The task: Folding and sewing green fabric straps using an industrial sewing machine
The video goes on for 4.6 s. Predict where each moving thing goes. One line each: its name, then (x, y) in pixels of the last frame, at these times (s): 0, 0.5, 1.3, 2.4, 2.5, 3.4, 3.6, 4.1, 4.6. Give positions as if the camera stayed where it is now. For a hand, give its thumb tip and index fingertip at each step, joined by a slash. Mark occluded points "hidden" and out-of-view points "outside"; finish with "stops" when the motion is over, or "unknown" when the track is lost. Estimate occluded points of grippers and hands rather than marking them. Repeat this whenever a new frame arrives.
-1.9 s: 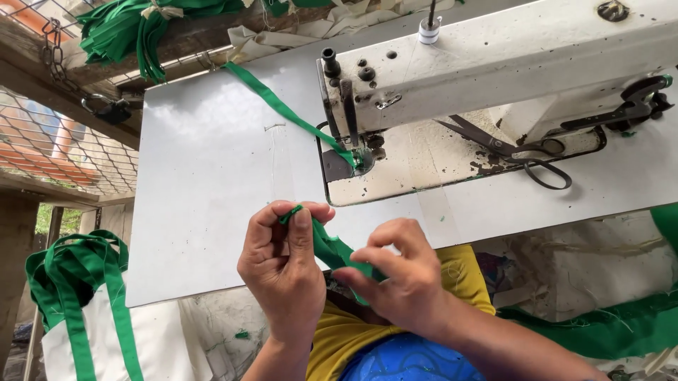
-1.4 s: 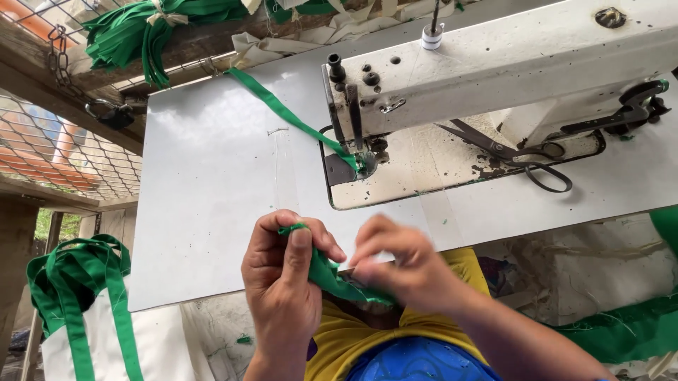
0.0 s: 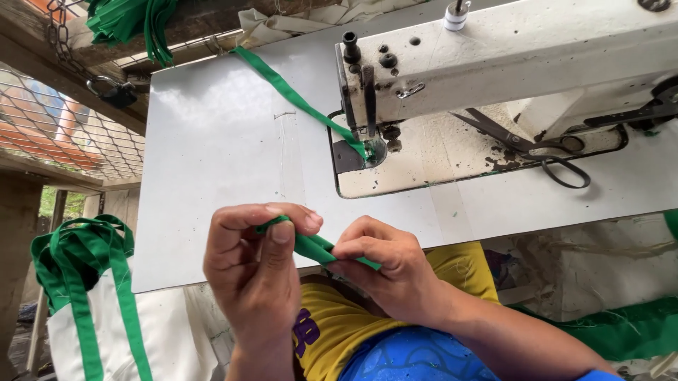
green fabric strip: (316, 249) (340, 242) (376, 214) (377, 227) (377, 231) (381, 222) (382, 219) (379, 213) (372, 214)
left hand: (281, 227)/(274, 222) (318, 203)/(318, 192) (373, 177)/(378, 167) (380, 186)/(367, 169) (380, 185)/(364, 170) (376, 178)/(368, 159) (376, 170)/(365, 160) (375, 169)/(364, 150) (368, 165)/(354, 150)
right hand: (337, 264)/(330, 255) (359, 257)/(355, 236) (378, 233)/(374, 228) (377, 225)/(375, 218) (374, 224)/(374, 217) (379, 208)/(377, 203) (385, 205)/(378, 200) (382, 196)/(378, 196) (374, 187)/(365, 182)

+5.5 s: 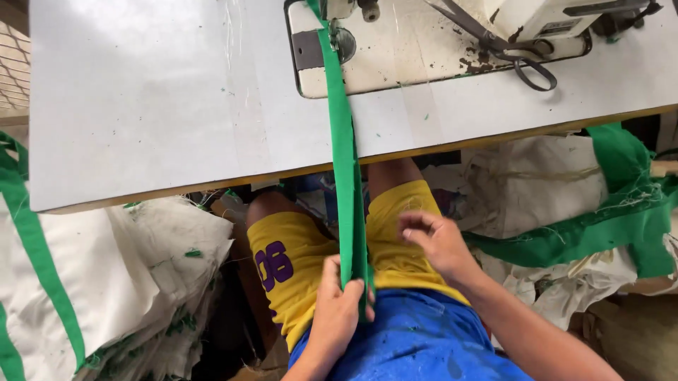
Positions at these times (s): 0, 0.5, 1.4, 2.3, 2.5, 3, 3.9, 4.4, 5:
green fabric strip: (345, 175) (356, 198) (361, 195) (358, 187) (358, 184) (348, 179) (362, 192) (363, 217) (370, 203)
left hand: (359, 282)/(358, 270) (376, 290)/(361, 279) (366, 281)/(363, 290) (375, 289)/(374, 296) (376, 288)/(370, 297) (357, 284)/(356, 287) (360, 190)/(349, 189) (373, 185)/(360, 196) (363, 213)/(359, 198)
right hand: (406, 233)/(397, 219) (380, 270)/(380, 280) (379, 276)/(386, 284) (384, 290)/(384, 287) (384, 291)/(376, 281) (380, 277)/(368, 260) (378, 272)/(374, 271) (383, 268)/(385, 266) (392, 270)/(394, 268)

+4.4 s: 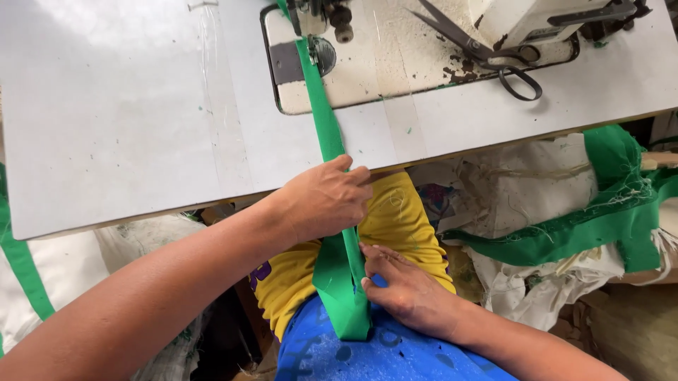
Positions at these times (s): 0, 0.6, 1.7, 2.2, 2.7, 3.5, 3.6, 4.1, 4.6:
green fabric strip: (347, 235) (355, 219) (351, 232) (354, 233) (351, 243) (346, 253) (348, 253) (346, 254) (343, 262)
left hand: (358, 201)/(345, 213) (349, 228)/(345, 212) (347, 219)/(341, 226) (342, 214)/(345, 224) (347, 233)/(348, 238) (332, 231)/(333, 240) (328, 228)/(332, 240) (329, 229)/(331, 243) (337, 235)/(335, 244)

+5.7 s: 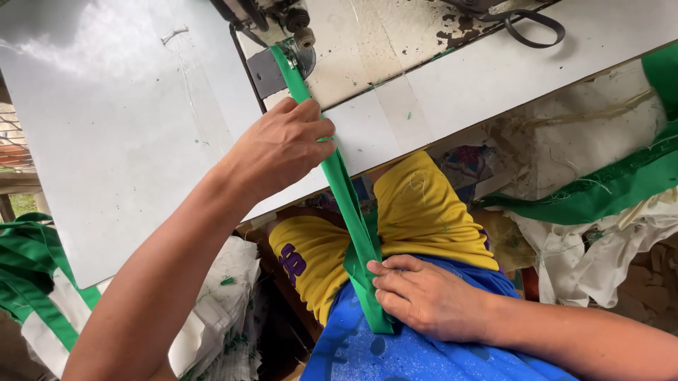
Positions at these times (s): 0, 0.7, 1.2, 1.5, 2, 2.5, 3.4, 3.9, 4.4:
green fabric strip: (344, 196) (341, 188) (338, 187) (335, 186) (338, 193) (342, 194) (346, 207) (355, 221) (351, 203)
left hand: (323, 143)/(310, 157) (322, 142)/(314, 155) (320, 147)/(318, 156) (308, 152)/(329, 157) (321, 168)/(320, 177) (324, 165)/(317, 179) (331, 171)/(325, 185) (337, 175)/(340, 197) (343, 187)/(338, 167)
right hand: (383, 298)/(383, 297) (377, 285)/(400, 290) (370, 289)/(383, 287) (371, 291)/(382, 288) (364, 291)/(374, 288) (365, 292)/(370, 287) (364, 299)/(374, 293) (369, 298)/(388, 300) (381, 290)/(393, 291)

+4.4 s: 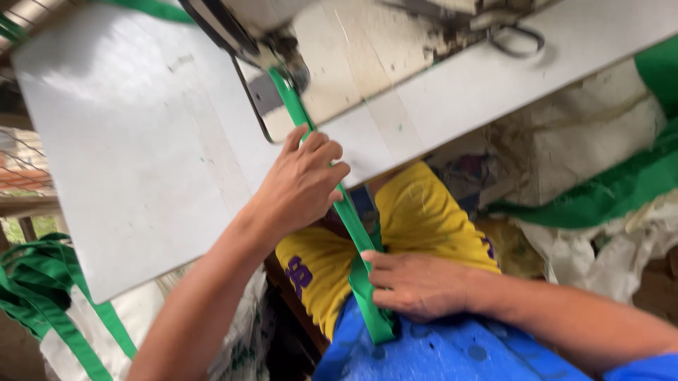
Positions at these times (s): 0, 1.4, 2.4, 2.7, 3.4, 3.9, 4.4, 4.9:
green fabric strip: (347, 214) (334, 202) (321, 191) (314, 176) (319, 173) (310, 153) (304, 142) (296, 149)
left hand: (340, 199)/(334, 179) (329, 173)/(316, 138) (318, 157)/(305, 129) (308, 140)/(294, 110) (324, 182)/(305, 145) (305, 140)/(287, 98) (309, 154)/(300, 134) (296, 126)/(293, 112)
right hand: (379, 297)/(391, 298) (353, 297)/(381, 304) (341, 268)/(355, 274) (334, 247)/(344, 253) (349, 255)/(350, 254) (331, 196)/(325, 199) (323, 190)/(315, 185) (303, 156)/(297, 150)

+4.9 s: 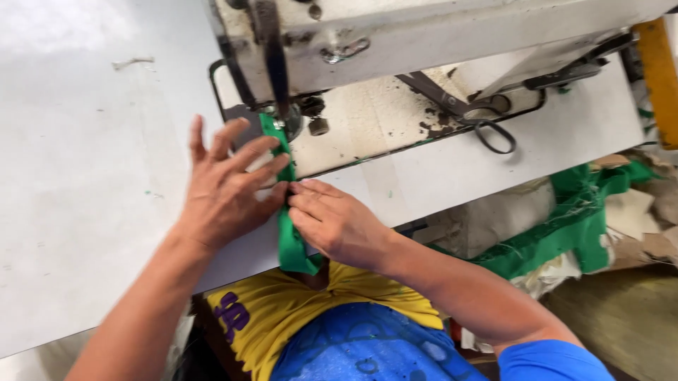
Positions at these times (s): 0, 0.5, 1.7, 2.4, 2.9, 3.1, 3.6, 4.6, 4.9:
green fabric strip: (286, 206) (290, 205) (294, 198) (292, 218) (319, 287) (326, 296) (327, 292) (325, 299) (323, 297)
left hand: (285, 177)/(286, 161) (281, 160)/(278, 152) (249, 119)/(259, 78) (315, 306)/(302, 296) outside outside/(368, 378) outside outside outside
right hand: (298, 221)/(288, 209) (294, 196)/(289, 188) (324, 292)/(330, 285) (341, 300)/(331, 294) (358, 367)/(351, 360) (357, 375)/(356, 369) (355, 371)/(357, 380) outside outside

